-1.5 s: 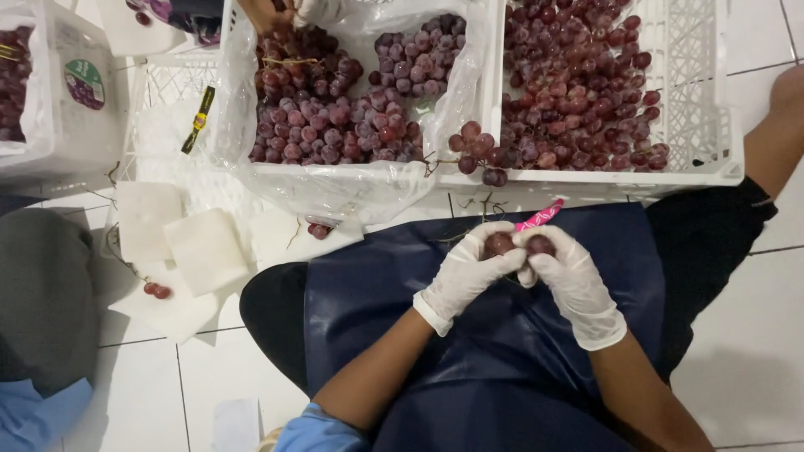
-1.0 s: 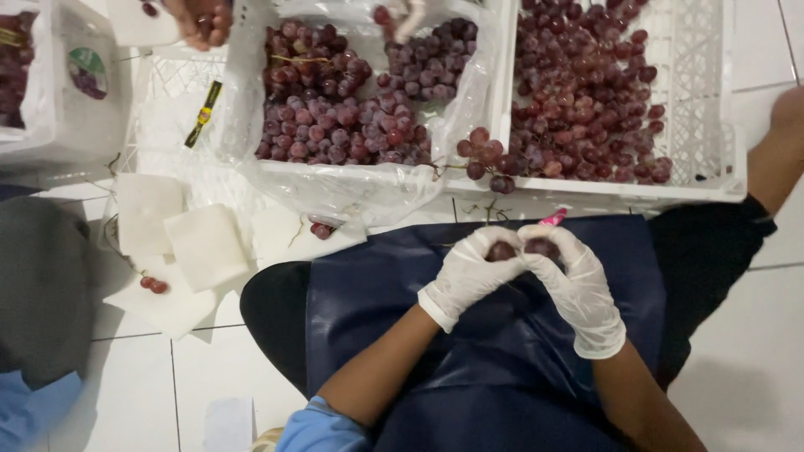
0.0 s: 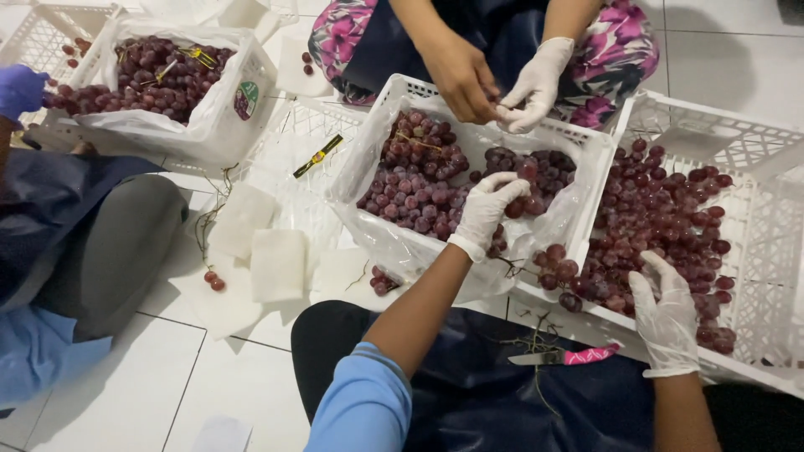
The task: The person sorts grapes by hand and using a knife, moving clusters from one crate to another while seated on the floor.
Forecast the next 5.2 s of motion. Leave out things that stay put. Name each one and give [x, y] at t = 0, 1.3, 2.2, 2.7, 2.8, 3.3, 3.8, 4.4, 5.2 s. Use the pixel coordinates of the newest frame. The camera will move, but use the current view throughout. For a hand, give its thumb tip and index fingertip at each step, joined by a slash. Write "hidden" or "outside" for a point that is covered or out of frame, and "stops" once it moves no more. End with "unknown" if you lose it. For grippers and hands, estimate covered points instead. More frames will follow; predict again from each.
small cluster of red-purple grapes: [525, 196] [492, 203] [491, 200] [489, 198] [490, 198] [489, 197] [488, 200] [485, 201] [479, 199]
left hand: [525, 184]/[521, 177] [488, 188]/[483, 184] [487, 186]/[473, 171] [484, 185]/[471, 171] [486, 186]/[470, 172] [484, 188]/[468, 173] [485, 189]/[470, 174] [477, 191]/[469, 179] [466, 188]/[470, 182]
right hand: [636, 277]/[647, 254] [616, 285]/[623, 267] stops

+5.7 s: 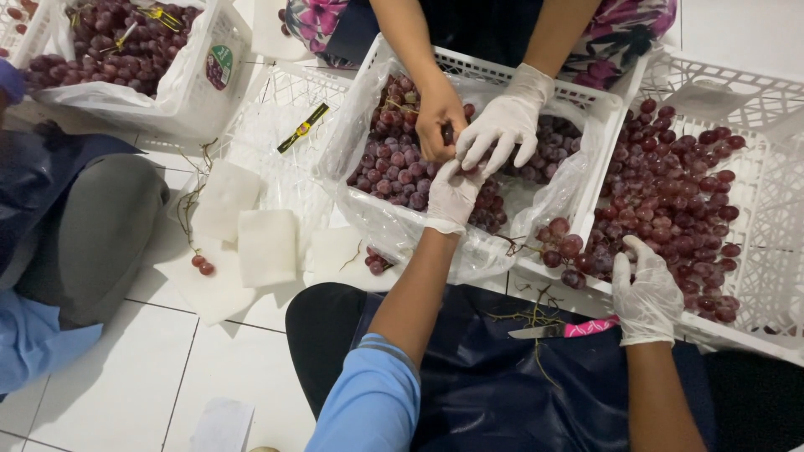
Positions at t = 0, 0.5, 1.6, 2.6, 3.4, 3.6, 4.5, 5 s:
knife with pink handle: [564, 330] [564, 330] [564, 330] [564, 330] [564, 330] [564, 330] [636, 336] [588, 299]
small cluster of dark purple grapes: [575, 276] [575, 276] [570, 269] [556, 276] [566, 284] [556, 287] [555, 288] [545, 287]
left hand: [461, 155]/[465, 145] [467, 168]/[474, 160] [560, 259]/[553, 237] [550, 273]/[545, 257] [556, 294]/[553, 274] [549, 286]/[533, 275] [557, 288]/[557, 280] [549, 282]/[543, 278]
right hand: [622, 258]/[630, 237] [659, 266]/[664, 245] [581, 269]/[585, 241] [561, 291]/[572, 265] [564, 287]/[570, 267] [573, 295]/[577, 272] [643, 356]/[635, 322] [591, 313]/[598, 297]

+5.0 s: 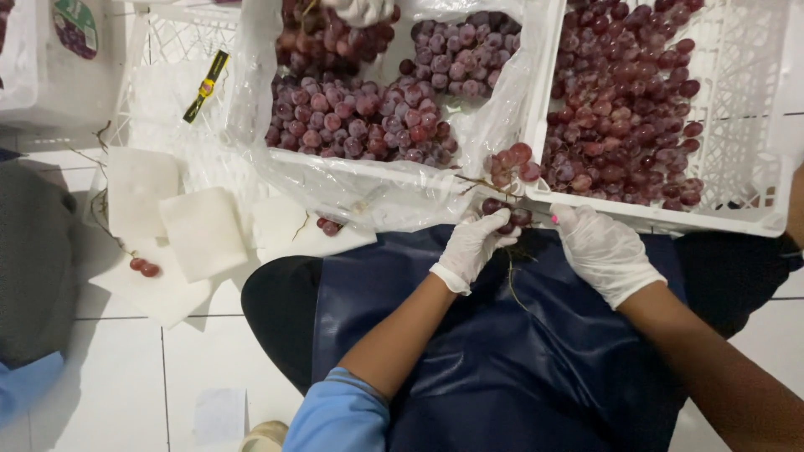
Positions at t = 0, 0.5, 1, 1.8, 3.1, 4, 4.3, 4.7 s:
knife with pink handle: [551, 218] [526, 214] [534, 216] [549, 265] hidden [548, 261] stops
small cluster of dark purple grapes: [506, 215] [500, 208] [506, 210] [501, 236] [561, 255] [597, 219] [565, 174] [502, 152]
left hand: [509, 209]/[502, 206] [508, 208]/[502, 201] [507, 207]/[503, 202] [500, 247]/[505, 210] [562, 269]/[554, 215] [617, 238]/[623, 198] [601, 175]/[588, 151] [519, 142]/[505, 122]
right hand: [556, 232]/[562, 214] [534, 227]/[535, 209] [525, 198]/[545, 227] [539, 272]/[552, 229] [557, 268]/[574, 235] [597, 232]/[627, 195] [607, 215]/[657, 136] [581, 222]/[607, 153]

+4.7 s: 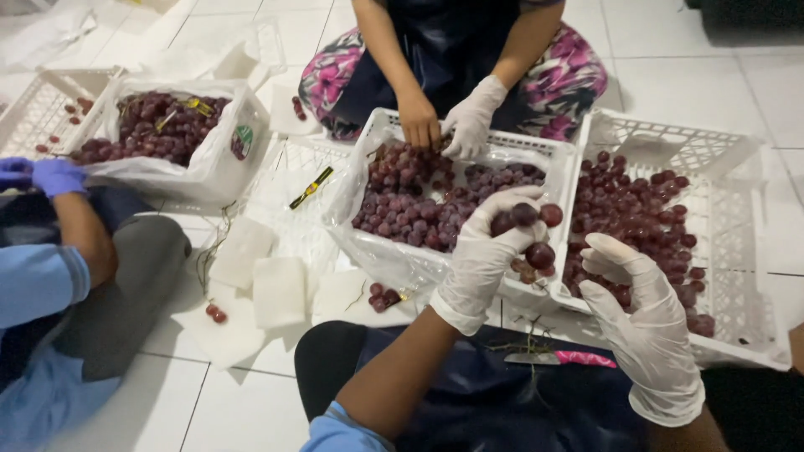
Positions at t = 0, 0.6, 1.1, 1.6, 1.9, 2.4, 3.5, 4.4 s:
small cluster of dark purple grapes: [530, 230] [543, 241] [573, 248] [580, 255] [591, 275] [547, 324] [531, 354] [527, 327]
left hand: [540, 225]/[532, 213] [562, 241]/[555, 232] [577, 254]/[582, 239] [582, 261]/[591, 244] [591, 282]/[598, 262] [565, 336]/[559, 308] [537, 371]/[530, 361] [520, 321]/[519, 321]
right hand: [582, 284]/[595, 240] [576, 298]/[585, 254] [593, 297]/[604, 258] [600, 298]/[623, 253] [579, 302]/[610, 265] [563, 329]/[566, 311] [532, 361]/[544, 363] [597, 345]/[589, 344]

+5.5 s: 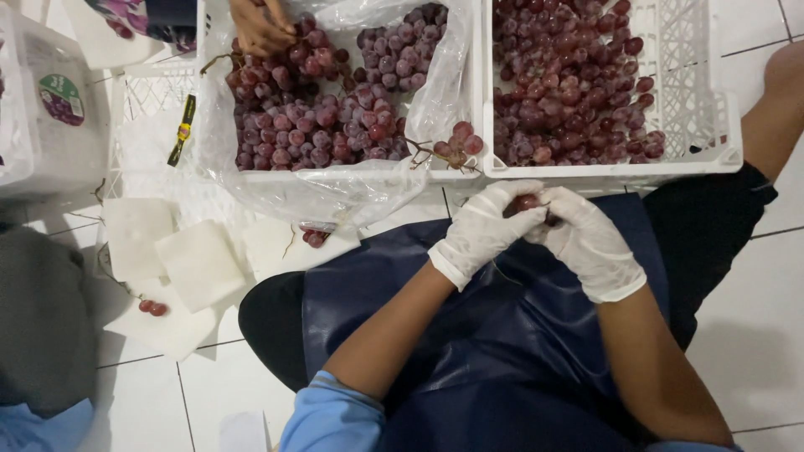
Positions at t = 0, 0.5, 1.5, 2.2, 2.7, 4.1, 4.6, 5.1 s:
small cluster of dark purple grapes: [528, 206] [465, 215] [493, 234] hidden hidden hidden hidden hidden
light red grape cluster with long stem: [457, 146] [457, 146] [457, 146] [457, 146] [455, 139] [471, 141] [483, 183] [489, 228]
left hand: [549, 212]/[543, 184] [491, 213]/[489, 207] [492, 232]/[494, 219] [369, 200]/[370, 199] [302, 209]/[299, 202] [465, 170]/[448, 129] [462, 169]/[467, 162] [480, 208]/[481, 195]
right hand: [550, 205]/[543, 200] [543, 218]/[540, 216] [488, 247]/[487, 214] [489, 180]/[482, 152] [467, 168]/[460, 143] [470, 145]/[460, 127] [495, 176]/[483, 134] [498, 241]/[486, 209]

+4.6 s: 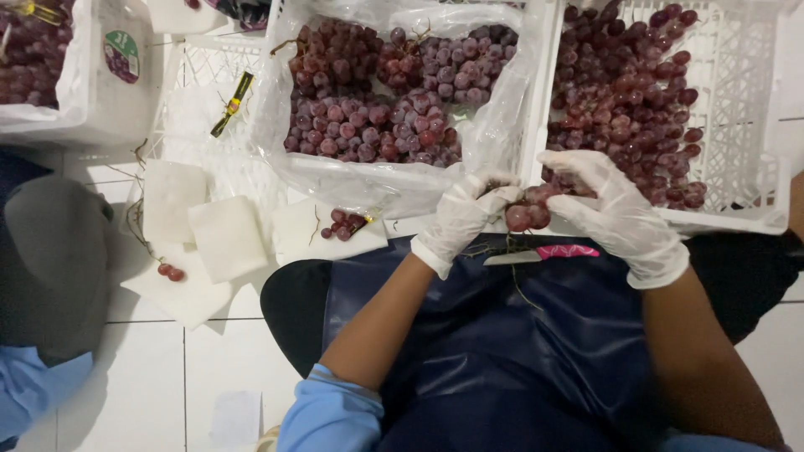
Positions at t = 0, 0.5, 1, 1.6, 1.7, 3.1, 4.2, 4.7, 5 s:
light red grape cluster with long stem: [534, 206] [533, 252] [533, 248] [547, 239] [543, 237] [549, 231] [483, 247] [467, 235] [458, 229]
left hand: [516, 189]/[520, 183] [529, 230]/[531, 217] [522, 220]/[520, 208] [531, 228]/[531, 229] [537, 224]/[537, 233] [541, 240]/[537, 241] [477, 247]/[478, 251] [458, 233]/[458, 233] [460, 234]/[455, 233]
right hand: [552, 201]/[547, 159] [540, 265]/[533, 232] [540, 268]/[540, 212] [581, 228]/[557, 202] [573, 255]/[563, 200] [559, 251]/[567, 222] [488, 256]/[491, 248] [397, 261]/[364, 239] [334, 228]/[334, 221]

